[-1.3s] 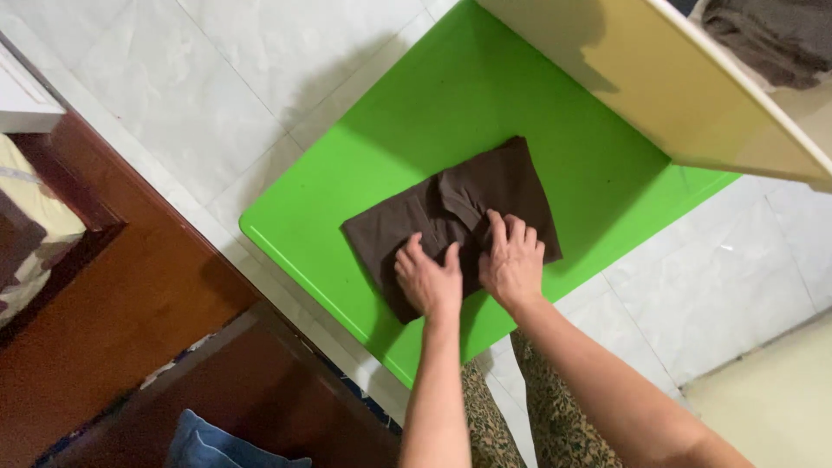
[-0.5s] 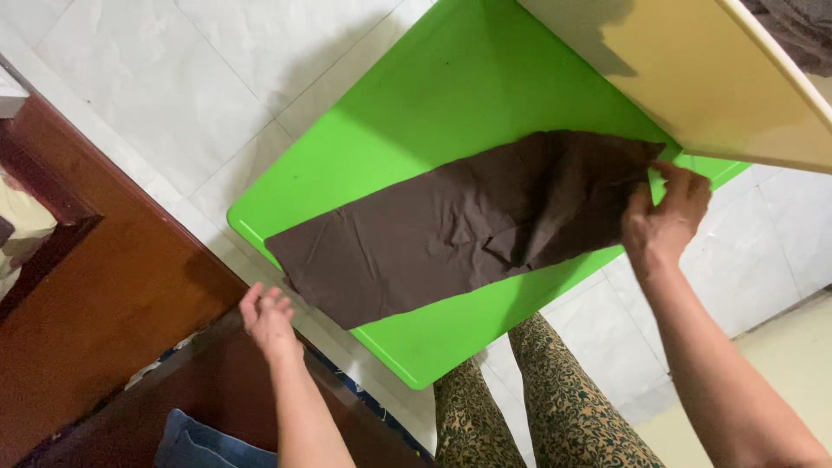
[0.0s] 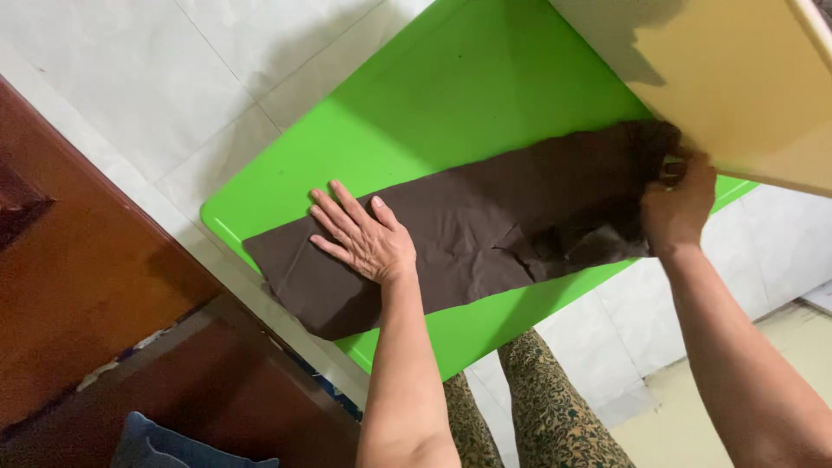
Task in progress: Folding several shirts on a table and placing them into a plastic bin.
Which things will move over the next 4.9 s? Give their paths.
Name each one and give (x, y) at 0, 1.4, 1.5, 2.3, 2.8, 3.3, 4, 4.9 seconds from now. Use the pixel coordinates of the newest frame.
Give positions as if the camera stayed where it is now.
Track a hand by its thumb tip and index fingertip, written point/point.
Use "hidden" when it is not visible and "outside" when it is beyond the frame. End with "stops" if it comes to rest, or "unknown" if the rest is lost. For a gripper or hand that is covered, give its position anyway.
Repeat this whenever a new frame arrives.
dark brown T-shirt: (465, 230) (477, 219) (478, 218) (479, 224) (480, 224) (479, 222) (481, 223) (485, 218)
right hand: (670, 177)/(687, 146) (550, 145)/(566, 94) (550, 144)/(566, 94) (552, 144)/(566, 94) (554, 145)/(567, 93) (554, 144)/(567, 95) (554, 144)/(568, 95) (556, 140)/(573, 89)

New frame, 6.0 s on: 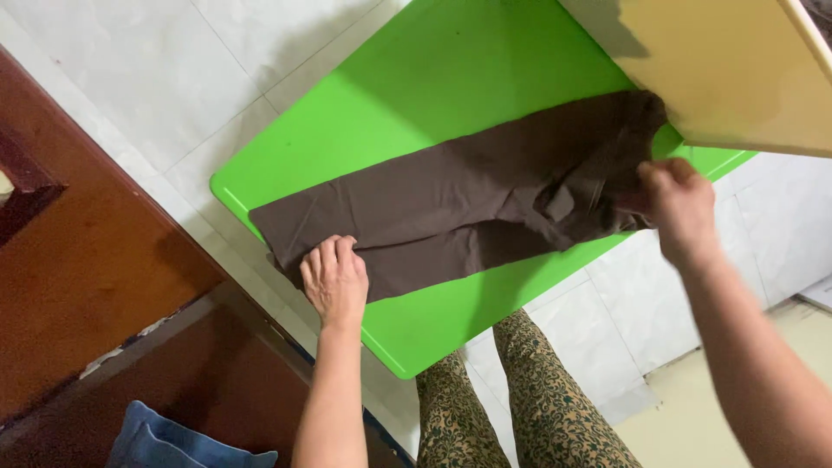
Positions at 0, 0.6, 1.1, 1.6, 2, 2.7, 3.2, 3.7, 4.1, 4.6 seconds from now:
dark brown T-shirt: (468, 202) (455, 165) (459, 166) (453, 167) (455, 187) (452, 185) (447, 193) (460, 232) stops
left hand: (346, 253)/(348, 240) (331, 249)/(321, 221) (293, 266)/(287, 255) (293, 277)/(282, 289) (294, 286)/(277, 291) (274, 225)/(251, 202) (262, 158)/(264, 135) (305, 290)/(315, 272) (309, 301)/(317, 272) (368, 213)/(336, 189)
right hand: (632, 182)/(642, 181) (594, 190)/(607, 141) (646, 169)/(647, 144) (622, 211)/(639, 200) (615, 210)/(639, 193) (618, 122)/(614, 88) (581, 74)/(586, 50) (601, 241)/(595, 222) (617, 246)/(599, 226) (548, 172)/(564, 130)

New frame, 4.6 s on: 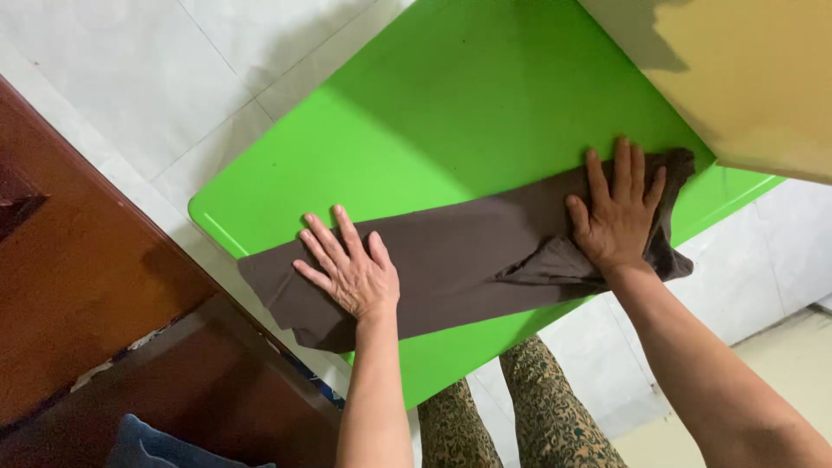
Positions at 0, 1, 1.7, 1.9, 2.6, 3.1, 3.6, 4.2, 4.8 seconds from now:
dark brown T-shirt: (471, 261) (479, 224) (465, 227) (466, 230) (460, 229) (464, 219) (475, 224) (489, 223) (490, 219)
left hand: (373, 232)/(339, 208) (315, 255)/(283, 241) (456, 243)/(433, 215) (444, 227)/(427, 198) (436, 206)/(419, 170) (387, 225)/(347, 206) (429, 227)/(412, 219) (463, 200)/(455, 170) (463, 235)/(445, 236)
right hand: (568, 197)/(588, 151) (627, 246)/(660, 199) (491, 265)/(502, 218) (514, 238)/(518, 206) (472, 235)/(471, 188) (533, 243)/(599, 207) (499, 292)/(515, 227) (488, 191)/(490, 149) (499, 182)/(510, 141)

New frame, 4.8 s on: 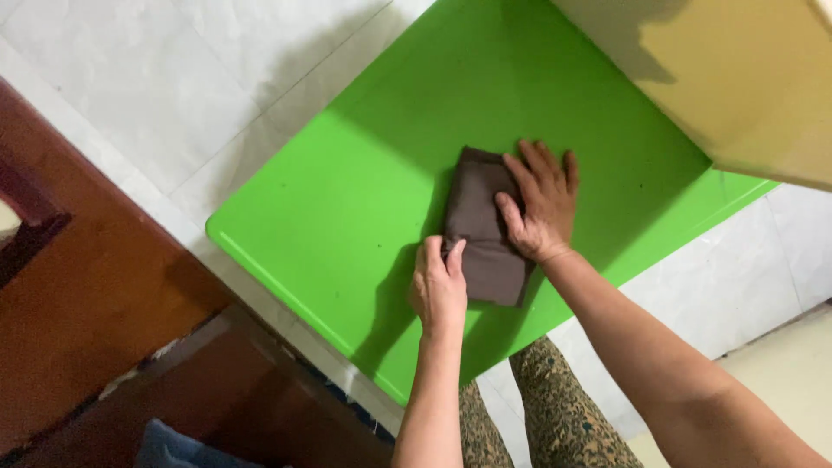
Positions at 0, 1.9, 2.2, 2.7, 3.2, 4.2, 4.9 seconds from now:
dark brown T-shirt: (490, 227) outside outside outside outside outside outside
left hand: (463, 245)/(447, 247) outside/(442, 429) outside outside (811, 19)/outside outside outside
right hand: (495, 194)/(502, 155) outside outside unknown

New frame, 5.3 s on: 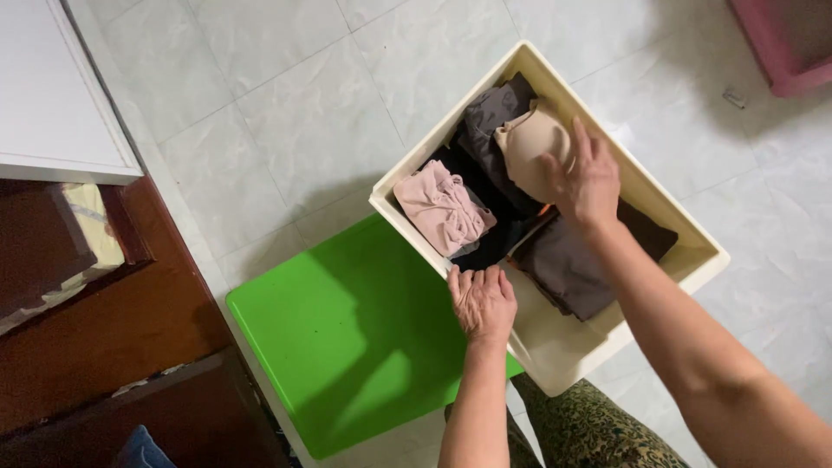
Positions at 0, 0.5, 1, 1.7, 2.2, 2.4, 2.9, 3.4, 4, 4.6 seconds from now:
pink shirt: (442, 208) (422, 213) (511, 281) outside outside outside outside outside outside (323, 305)
left hand: (501, 275)/(495, 278) (496, 277)/(494, 286) (505, 281)/(497, 280) outside/(338, 401) outside outside outside outside (286, 425)/(292, 407) (374, 317)/(355, 300)
right hand: (545, 162)/(564, 127) (435, 220)/(455, 189) (581, 237)/(578, 183) outside/(340, 423) outside outside outside outside (415, 372)/(420, 350) (379, 323)/(401, 295)

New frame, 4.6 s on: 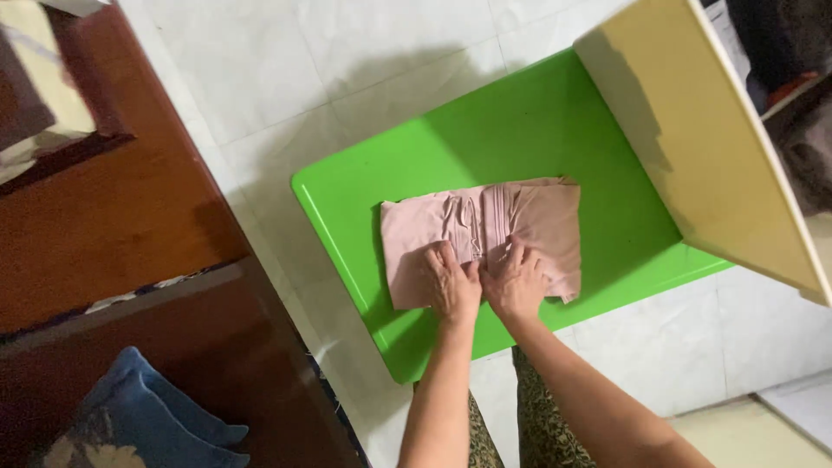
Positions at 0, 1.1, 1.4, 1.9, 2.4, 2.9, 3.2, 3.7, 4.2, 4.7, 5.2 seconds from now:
pink shirt: (481, 242) (487, 233) (482, 240) (487, 233) (488, 239) (491, 229) (490, 233) (483, 232) (483, 237) (480, 247) (447, 238)
left hand: (475, 264)/(447, 242) (315, 222)/(309, 234) (306, 230)/(304, 237) (330, 207)/(306, 195) (388, 236)/(383, 202) (404, 223)/(385, 189) (425, 211)/(404, 179) (424, 208)/(407, 182) (368, 224)/(338, 211) (310, 242)/(319, 242) (374, 283)/(370, 282)
right hand: (480, 272)/(513, 236) (636, 260)/(649, 250) (605, 241)/(604, 231) (595, 251)/(618, 238) (614, 216)/(618, 202) (580, 214)/(599, 180) (573, 217)/(587, 181) (557, 222)/(573, 185) (593, 233)/(625, 197) (644, 254)/(656, 243) (518, 257)/(537, 226)

